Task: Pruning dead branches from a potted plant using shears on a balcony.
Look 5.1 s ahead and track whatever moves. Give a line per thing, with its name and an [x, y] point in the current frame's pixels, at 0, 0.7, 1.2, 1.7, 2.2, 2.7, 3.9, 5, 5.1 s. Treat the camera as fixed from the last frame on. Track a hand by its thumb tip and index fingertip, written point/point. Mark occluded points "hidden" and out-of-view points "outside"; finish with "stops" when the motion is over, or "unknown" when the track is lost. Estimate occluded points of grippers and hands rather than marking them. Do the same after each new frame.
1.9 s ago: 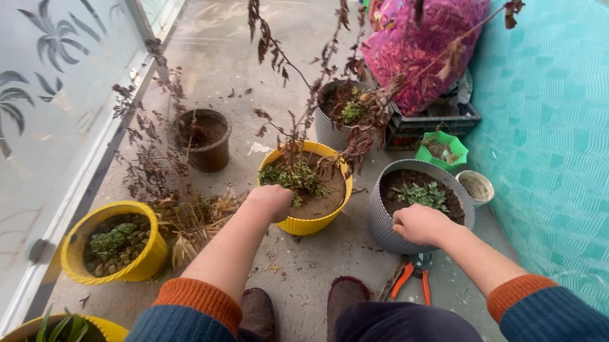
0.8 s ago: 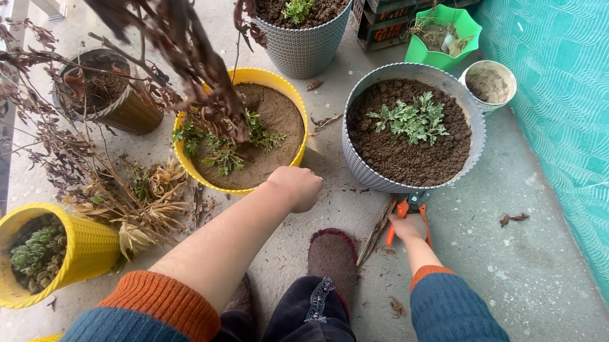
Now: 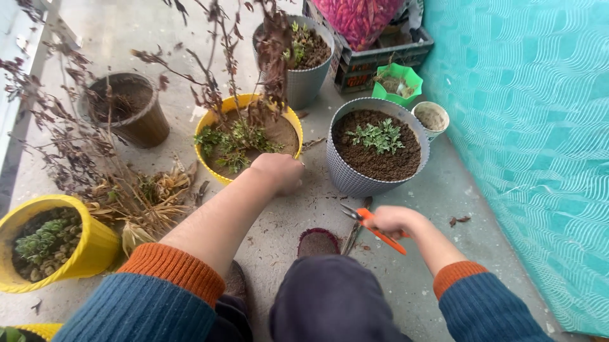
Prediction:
orange-handled pruning shears: [369, 220] [278, 154] [267, 181] [283, 180] [271, 167] [295, 150] [284, 149] stops
long dead branch with dense dry leaves: [274, 57] [274, 57] [274, 57] [274, 57] [274, 57] [274, 57] outside outside outside
left hand: [299, 185]/[292, 179] [232, 138]/[245, 148] [251, 161]/[247, 168] [250, 168]/[250, 176] [263, 164]/[264, 175] [263, 136]/[257, 127] [263, 117]/[262, 128] stops
right hand: [368, 225]/[379, 232] [286, 172]/[301, 167] [285, 207]/[289, 183] [297, 199]/[302, 174] [276, 172]/[288, 165] [298, 161]/[306, 145] [291, 153]/[296, 147] [294, 149]/[301, 144] [293, 147]/[301, 145]

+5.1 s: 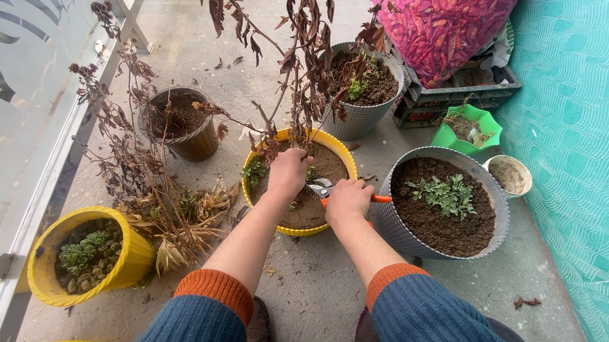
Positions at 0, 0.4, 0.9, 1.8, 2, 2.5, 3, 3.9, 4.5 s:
orange-handled pruning shears: [332, 196] [327, 196] [321, 196] [323, 196] [328, 194] [360, 222] [330, 224] [330, 230] [324, 200]
long dead branch with dense dry leaves: [309, 62] [308, 65] [309, 64] [313, 53] [318, 60] [340, 77] hidden hidden hidden
left hand: [310, 160]/[308, 168] [311, 159]/[307, 168] [312, 159]/[308, 168] [311, 154]/[310, 159] [317, 152]/[316, 157] [327, 181]/[325, 179] [114, 169]/[134, 166] [217, 216]/[212, 212] [298, 185]/[303, 179]
right hand: [338, 195]/[347, 192] [329, 196]/[340, 192] [330, 202]/[336, 196] [334, 207]/[337, 202] [338, 210]/[345, 202] [368, 237]/[376, 231] [332, 244]/[344, 228] [331, 247]/[346, 231] [323, 212]/[338, 204]

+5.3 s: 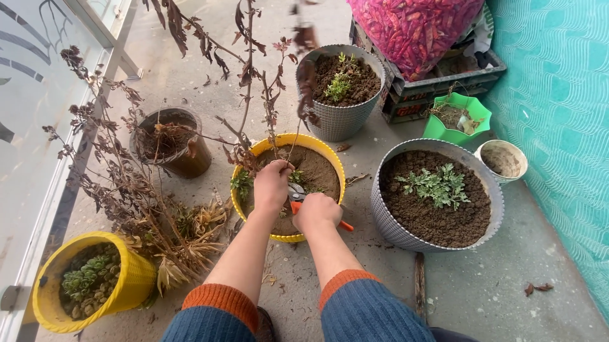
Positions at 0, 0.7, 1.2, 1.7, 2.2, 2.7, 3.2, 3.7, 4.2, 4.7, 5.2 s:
orange-handled pruning shears: [302, 202] [300, 204] [314, 211] [313, 232] [321, 218] [314, 200] [311, 202] stops
thin dead branch with sparse dry leaves: [305, 81] [324, 86] [297, 7] outside hidden hidden hidden hidden hidden hidden hidden
left hand: [290, 173]/[295, 174] [295, 170]/[300, 171] [261, 133]/[273, 122] [76, 235]/[83, 234] [208, 226]/[210, 226] [257, 203]/[258, 202] [274, 206]/[277, 213] [280, 195]/[285, 189] [279, 195]/[283, 184] stops
right hand: [303, 216]/[315, 210] [305, 217]/[310, 217] [316, 226]/[329, 219] [315, 243]/[328, 237] [319, 234]/[337, 220] [318, 213]/[331, 203] [316, 215]/[328, 206] [317, 216]/[328, 207] [315, 215]/[327, 206] [312, 215]/[324, 206] [308, 209]/[328, 200]

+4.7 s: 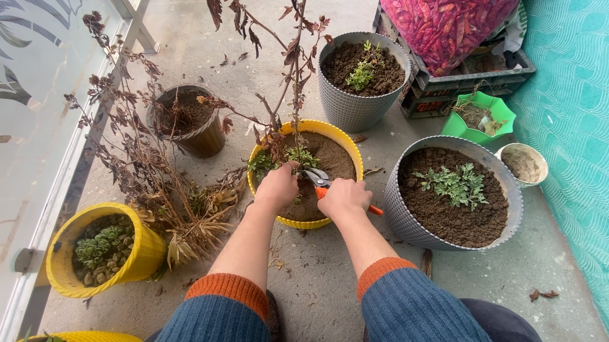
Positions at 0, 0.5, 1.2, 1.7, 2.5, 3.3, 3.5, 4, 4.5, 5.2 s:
left hand: [294, 177]/[297, 167] [294, 178]/[299, 168] [294, 178]/[300, 170] [299, 174]/[304, 171] [302, 164]/[306, 170] [305, 162]/[307, 168] [306, 161]/[307, 167] [300, 164]/[303, 168] stops

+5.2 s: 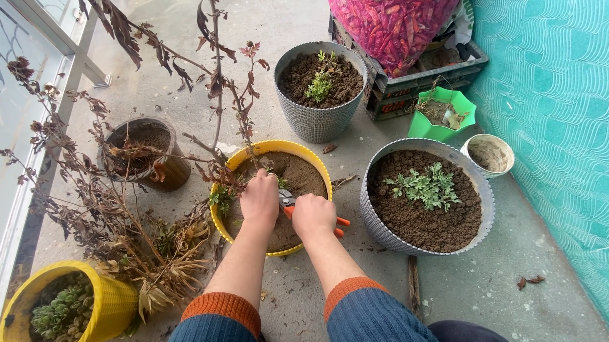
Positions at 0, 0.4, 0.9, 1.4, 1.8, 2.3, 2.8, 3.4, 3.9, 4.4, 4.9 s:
orange-handled pruning shears: [293, 206] [294, 206] [291, 208] [317, 210] [343, 215] [322, 221] [314, 196] [306, 205] stops
left hand: [268, 188]/[272, 191] [268, 187]/[272, 193] [267, 187]/[270, 192] [272, 198]/[271, 198] [204, 220]/[197, 222] [155, 232]/[158, 229] [257, 215]/[255, 214] [266, 207]/[266, 203] stops
right hand: [306, 210]/[308, 213] [305, 208]/[312, 205] [301, 216]/[304, 221] [327, 227]/[334, 219] [358, 233]/[363, 221] [333, 238]/[337, 220] [331, 204]/[319, 180] [323, 212]/[314, 191] [321, 214]/[312, 196] [320, 210]/[312, 195] [319, 214]/[317, 201]

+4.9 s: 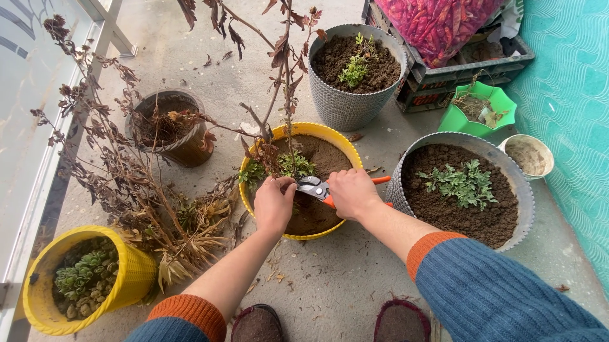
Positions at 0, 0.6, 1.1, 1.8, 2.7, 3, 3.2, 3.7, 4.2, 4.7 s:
left hand: [292, 186]/[292, 184] [321, 213]/[319, 199] [332, 209]/[329, 159] [328, 202]/[332, 170] [345, 197]/[344, 183] [352, 204]/[349, 182] [353, 201]/[348, 182] [353, 194]/[348, 182] stops
right hand: [343, 199]/[342, 185] [341, 198]/[341, 182] [340, 191]/[341, 185] [353, 202]/[358, 174] [368, 206]/[367, 179] [361, 202]/[365, 179] [363, 199]/[366, 179] [367, 201]/[368, 184] [369, 203]/[369, 188] [367, 200]/[368, 182]

